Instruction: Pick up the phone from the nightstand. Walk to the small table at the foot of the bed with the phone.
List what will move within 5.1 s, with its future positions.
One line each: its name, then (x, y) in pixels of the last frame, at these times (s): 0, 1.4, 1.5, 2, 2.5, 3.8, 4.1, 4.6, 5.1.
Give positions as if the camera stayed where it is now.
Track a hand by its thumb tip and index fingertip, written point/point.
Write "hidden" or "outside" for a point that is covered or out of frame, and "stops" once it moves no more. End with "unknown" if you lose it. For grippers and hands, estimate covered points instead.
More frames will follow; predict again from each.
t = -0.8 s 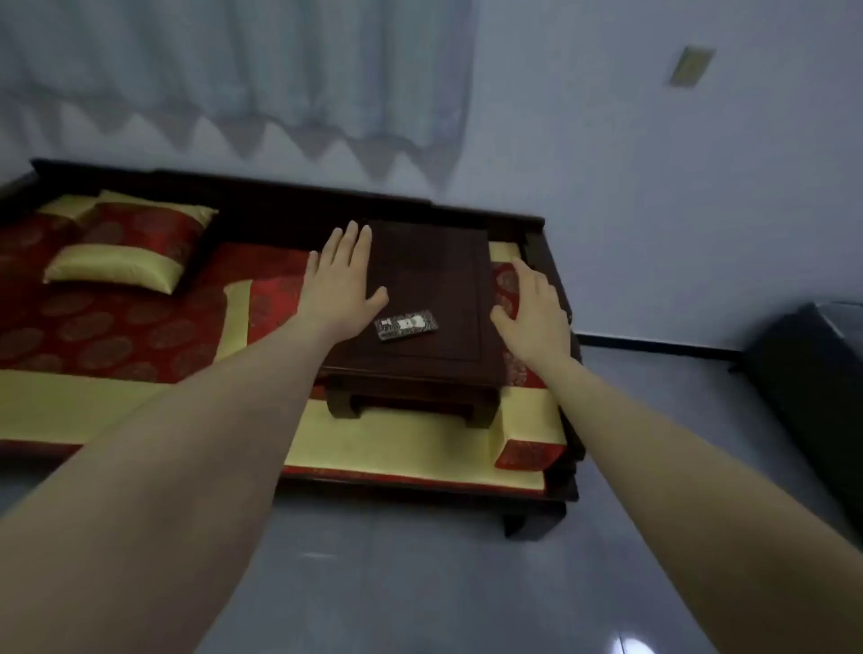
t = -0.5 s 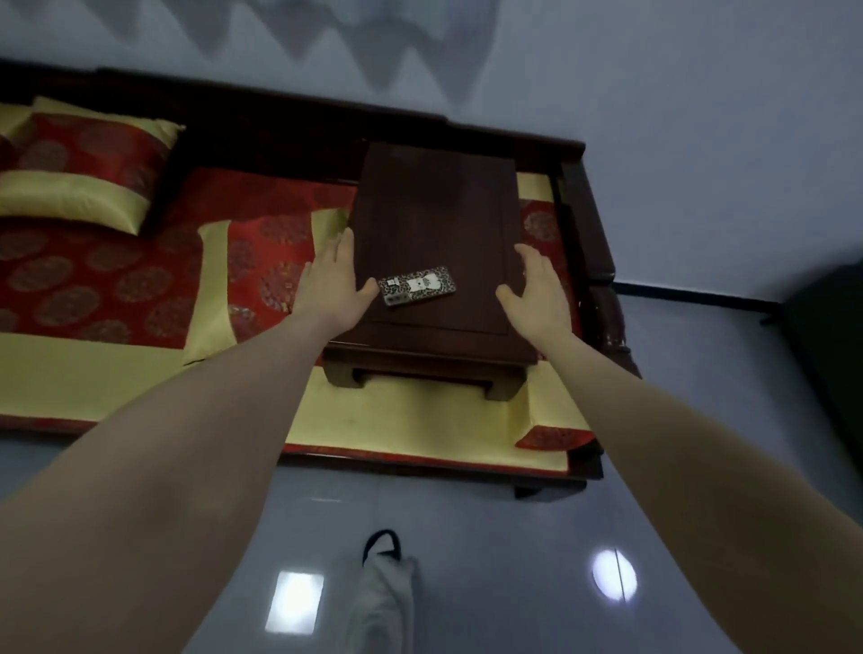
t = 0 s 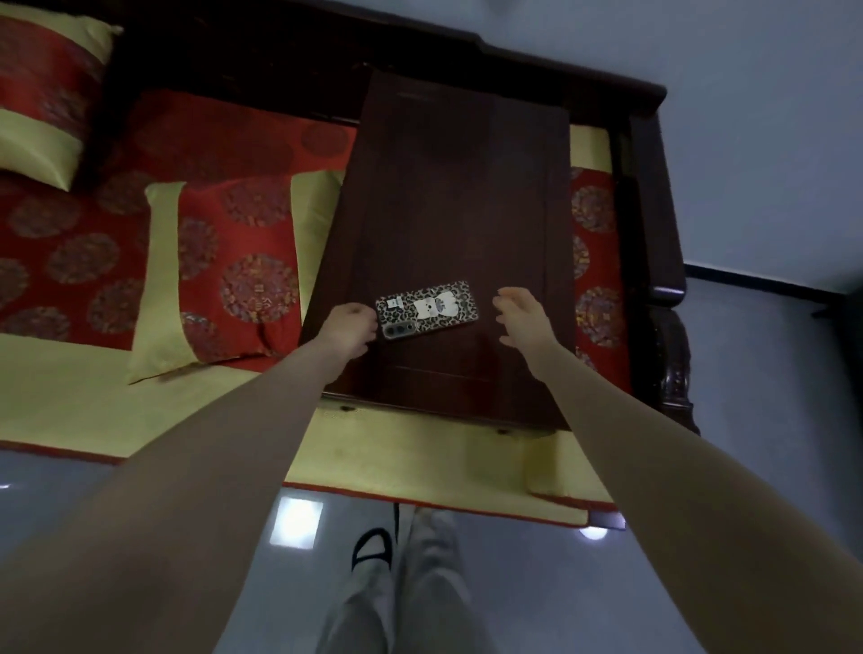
phone in leopard-print case: (426, 310) (361, 311) (316, 329) outside outside outside outside outside outside
left hand: (371, 312)/(378, 316) (327, 315)/(321, 306) (275, 339)/(270, 331) outside outside outside outside outside outside
right hand: (497, 300)/(496, 294) (389, 331)/(384, 267) (346, 348)/(335, 287) outside outside outside outside outside outside

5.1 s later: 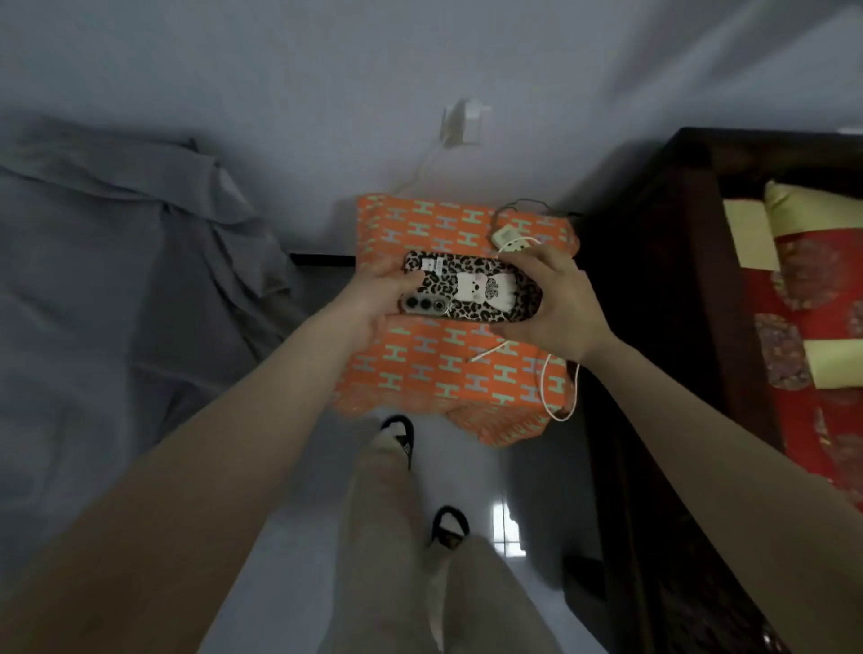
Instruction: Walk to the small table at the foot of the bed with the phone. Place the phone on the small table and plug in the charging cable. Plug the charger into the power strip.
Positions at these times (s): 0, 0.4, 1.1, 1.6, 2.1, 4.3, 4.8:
phone in leopard-print case: (471, 287) (485, 235) (426, 291) (418, 278) (422, 282) (432, 297) (432, 297)
white charger adapter: (495, 289) (495, 289) (495, 289) (495, 289) (495, 289) (562, 246) (540, 238)
white charging cable: (556, 391) (556, 391) (556, 391) (573, 363) (530, 330) (579, 345) (584, 334)
left hand: (424, 277)/(424, 263) (458, 226)/(456, 229) (407, 285)/(407, 280) (400, 275)/(401, 275) (404, 275)/(409, 276) unknown
right hand: (491, 330)/(501, 257) (496, 262)/(509, 213) (473, 331)/(472, 306) (475, 317)/(478, 317) (479, 260)/(476, 253) (563, 238)/(575, 239) unknown

